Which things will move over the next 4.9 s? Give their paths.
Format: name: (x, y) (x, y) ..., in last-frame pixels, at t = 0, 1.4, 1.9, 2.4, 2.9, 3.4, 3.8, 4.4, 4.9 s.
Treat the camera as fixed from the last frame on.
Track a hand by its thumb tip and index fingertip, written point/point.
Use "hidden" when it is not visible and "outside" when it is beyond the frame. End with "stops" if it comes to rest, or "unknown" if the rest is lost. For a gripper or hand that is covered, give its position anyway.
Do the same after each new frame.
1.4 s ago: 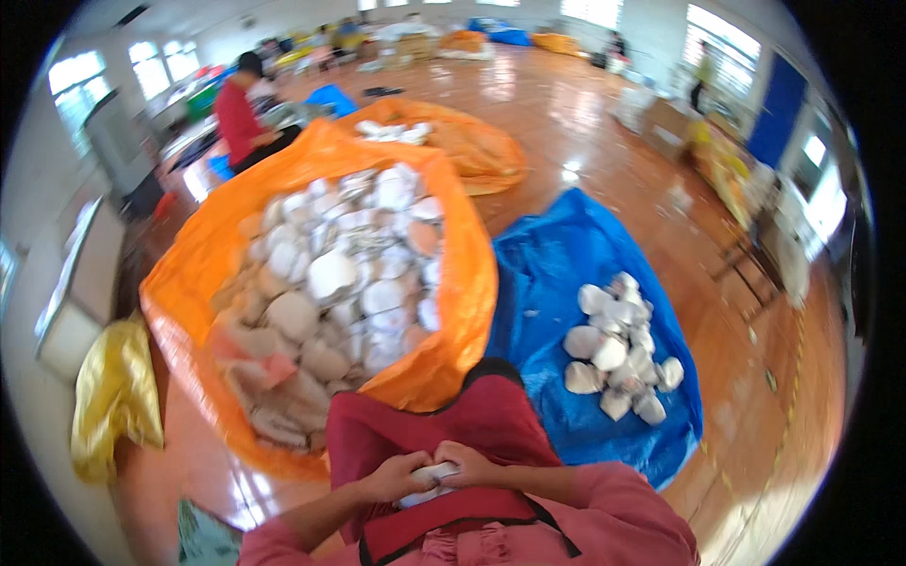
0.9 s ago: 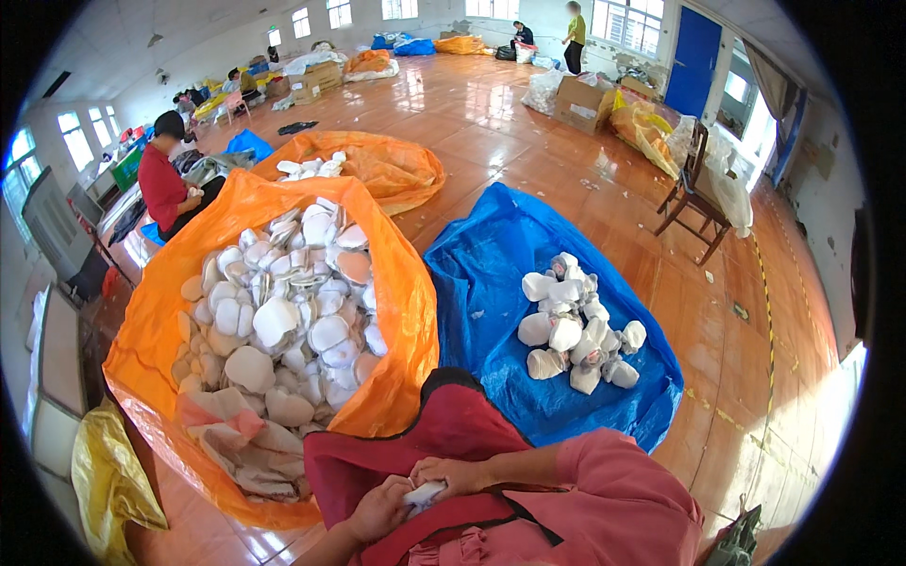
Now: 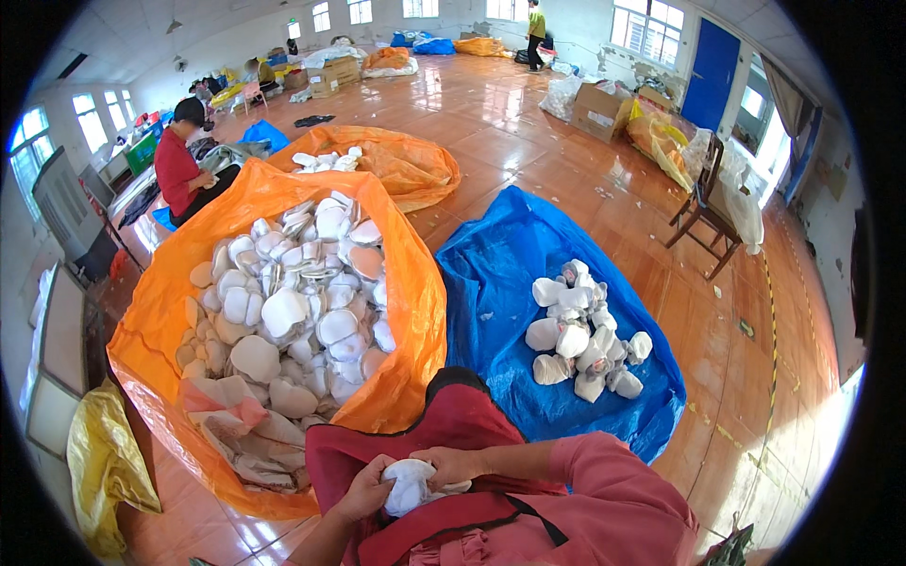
white plush toy fabric shell: (412, 484) (419, 493) (428, 486) (428, 478) (422, 476) (424, 475) (422, 475) (425, 480) (432, 485)
left hand: (399, 481)/(399, 469) (415, 526)/(414, 485) (421, 517)/(411, 481) (422, 503)/(402, 472) (412, 490)/(389, 464) (410, 483)/(397, 460) (413, 481)/(399, 456) (401, 480)/(408, 474) (420, 500)/(417, 491)
right hand: (431, 494)/(407, 478) (435, 496)/(421, 488) (440, 489)/(421, 480) (434, 477)/(417, 466) (425, 478)/(406, 463) (427, 478)/(407, 463) (420, 461)/(405, 464) (422, 469)/(405, 471) (435, 485)/(419, 479)

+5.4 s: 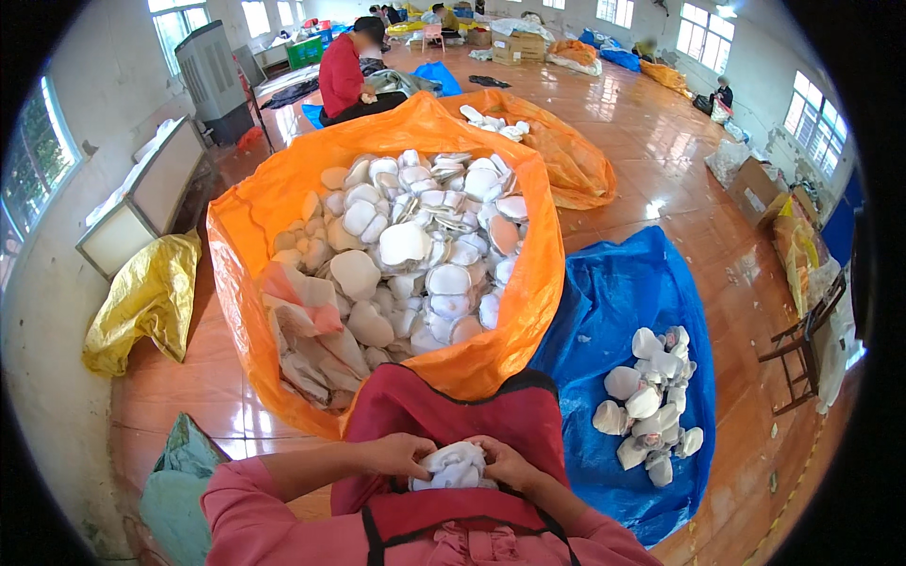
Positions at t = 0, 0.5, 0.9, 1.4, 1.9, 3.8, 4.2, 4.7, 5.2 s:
white plush toy fabric shell: (456, 466) (455, 416) (459, 422) (461, 421) (472, 414) (474, 424) (476, 419) (461, 462) (450, 475)
left hand: (428, 478)/(433, 463) (445, 432)/(449, 416) (461, 455)/(447, 438) (464, 450)/(454, 437) (466, 437)/(460, 428) (473, 461)/(457, 437) (472, 454)/(457, 435) (442, 488)/(472, 463) (431, 503)/(467, 476)
right hand: (470, 473)/(461, 445) (472, 436)/(475, 414) (475, 439)/(483, 414) (470, 441)/(482, 416) (476, 439)/(493, 407) (476, 434)/(479, 412) (479, 433)/(481, 411) (468, 437)/(453, 419) (456, 467)/(446, 450)

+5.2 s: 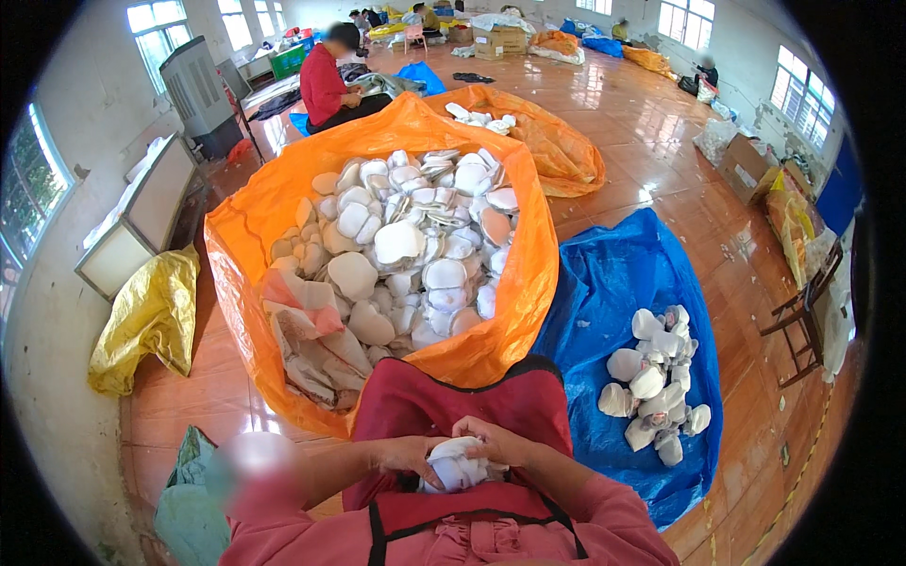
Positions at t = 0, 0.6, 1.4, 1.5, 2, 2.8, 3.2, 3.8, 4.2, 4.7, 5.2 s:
white plush toy fabric shell: (457, 463) (470, 458) (479, 460) (479, 459) (481, 458) (473, 462) (471, 464) (473, 471) (473, 468) (464, 461) (472, 470)
left hand: (440, 492)/(474, 464) (459, 480)/(469, 448) (475, 474)/(474, 449) (475, 474)/(473, 446) (476, 473)/(472, 446) (461, 481)/(460, 462) (459, 470)/(453, 453) (458, 475)/(448, 455) (451, 474)/(446, 458) (455, 466)/(451, 454) (458, 485)/(464, 465)
right hand: (462, 455)/(451, 440) (472, 463)/(469, 453) (488, 449)/(479, 448) (488, 448)/(478, 447) (483, 458)/(474, 447) (476, 470)/(471, 452) (475, 469)/(473, 453) (484, 460)/(475, 462) (471, 477)/(470, 458) (468, 466)/(470, 455) (490, 475)/(484, 468)

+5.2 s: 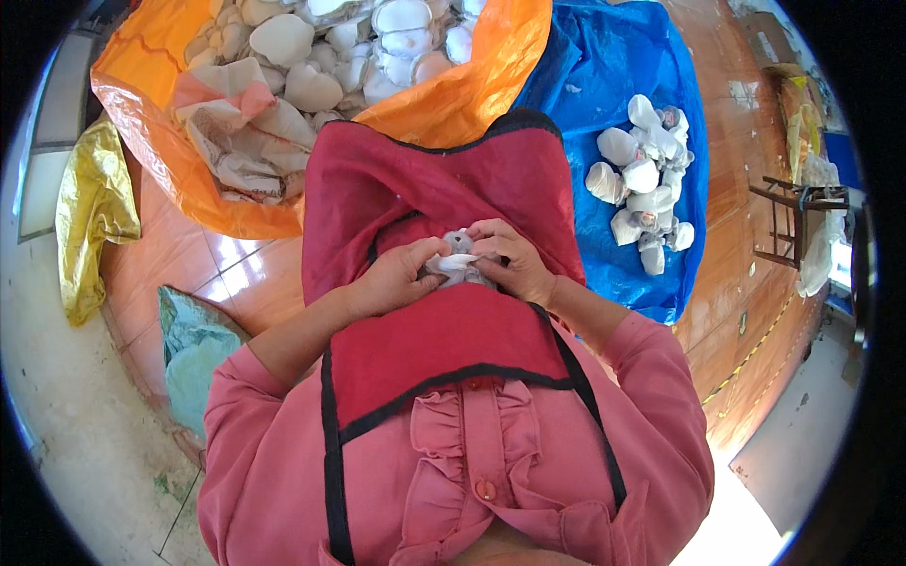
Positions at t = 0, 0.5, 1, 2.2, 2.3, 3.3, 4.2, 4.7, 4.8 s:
white plush toy fabric shell: (457, 262) (471, 261) (482, 265) (493, 250) (494, 250) (500, 272) (498, 269) (462, 278) (459, 278)
left hand: (441, 282)/(447, 255) (445, 282)/(459, 256) (449, 282)/(468, 258) (486, 284)/(510, 279) (489, 285)/(511, 279) (491, 293)/(517, 284) (486, 286)/(505, 246) (447, 283)/(468, 265) (444, 287)/(463, 268)
right hand: (478, 267)/(472, 259) (490, 256)/(483, 250) (478, 258)/(465, 245) (501, 256)/(510, 273) (501, 256)/(509, 273) (496, 272)/(485, 278) (504, 279)/(486, 258) (485, 286)/(474, 262) (482, 288)/(479, 265)

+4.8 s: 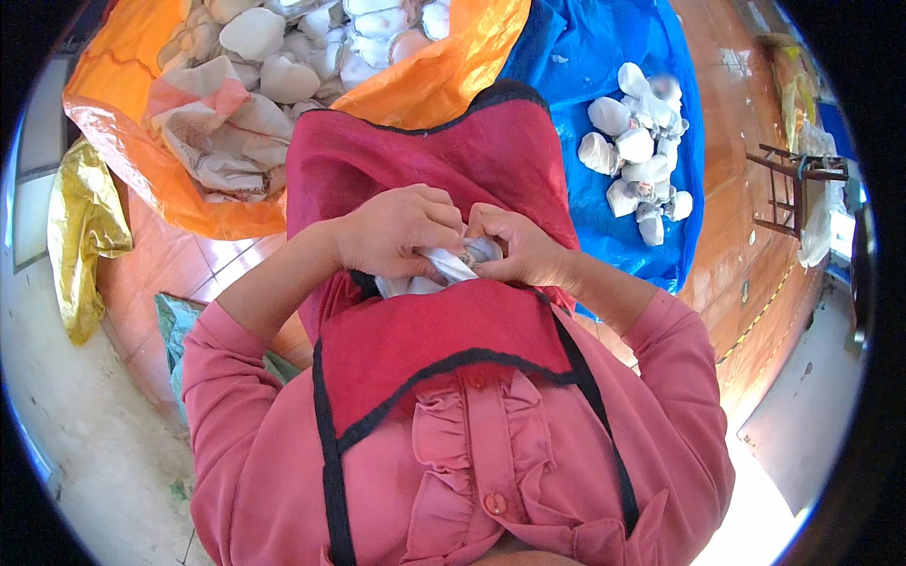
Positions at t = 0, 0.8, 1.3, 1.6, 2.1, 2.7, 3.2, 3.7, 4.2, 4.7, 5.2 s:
white plush toy fabric shell: (449, 265) (466, 255) (455, 217) (425, 202) (441, 200) (428, 237) stops
left hand: (434, 276)/(452, 255) (452, 278)/(450, 242) (446, 253)/(454, 222) (437, 241)/(445, 220) (439, 219)/(428, 190) (430, 248)/(410, 219) (428, 252)/(403, 219) (416, 216)/(413, 218) (424, 225)/(414, 217) (418, 241)/(404, 223) (412, 233)/(398, 225)
right hand: (474, 274)/(470, 250) (459, 228)/(460, 230) (448, 194)/(450, 195) (443, 188)/(444, 189) (455, 171)/(441, 169) (434, 229)/(432, 214) (432, 232)/(434, 210) (427, 230)/(437, 214) (441, 228)/(440, 215) (434, 234)/(437, 219) (426, 230)/(437, 217)

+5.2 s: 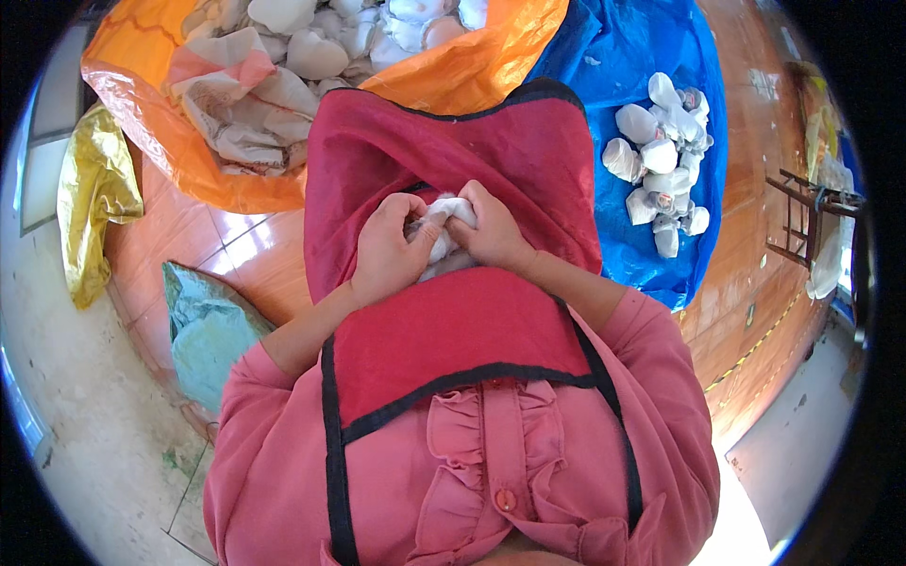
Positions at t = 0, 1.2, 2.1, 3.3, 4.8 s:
white plush toy fabric shell: (444, 231) (451, 239) (442, 238) (435, 230) (419, 242)
left hand: (435, 222)/(422, 212) (442, 245)/(425, 230) (421, 233)/(417, 217) (423, 224)/(416, 212) (406, 234)/(399, 223)
right hand: (448, 220)/(460, 208) (463, 235)/(456, 218) (458, 234)/(448, 220) (433, 230)/(444, 209) (422, 235)/(431, 220)

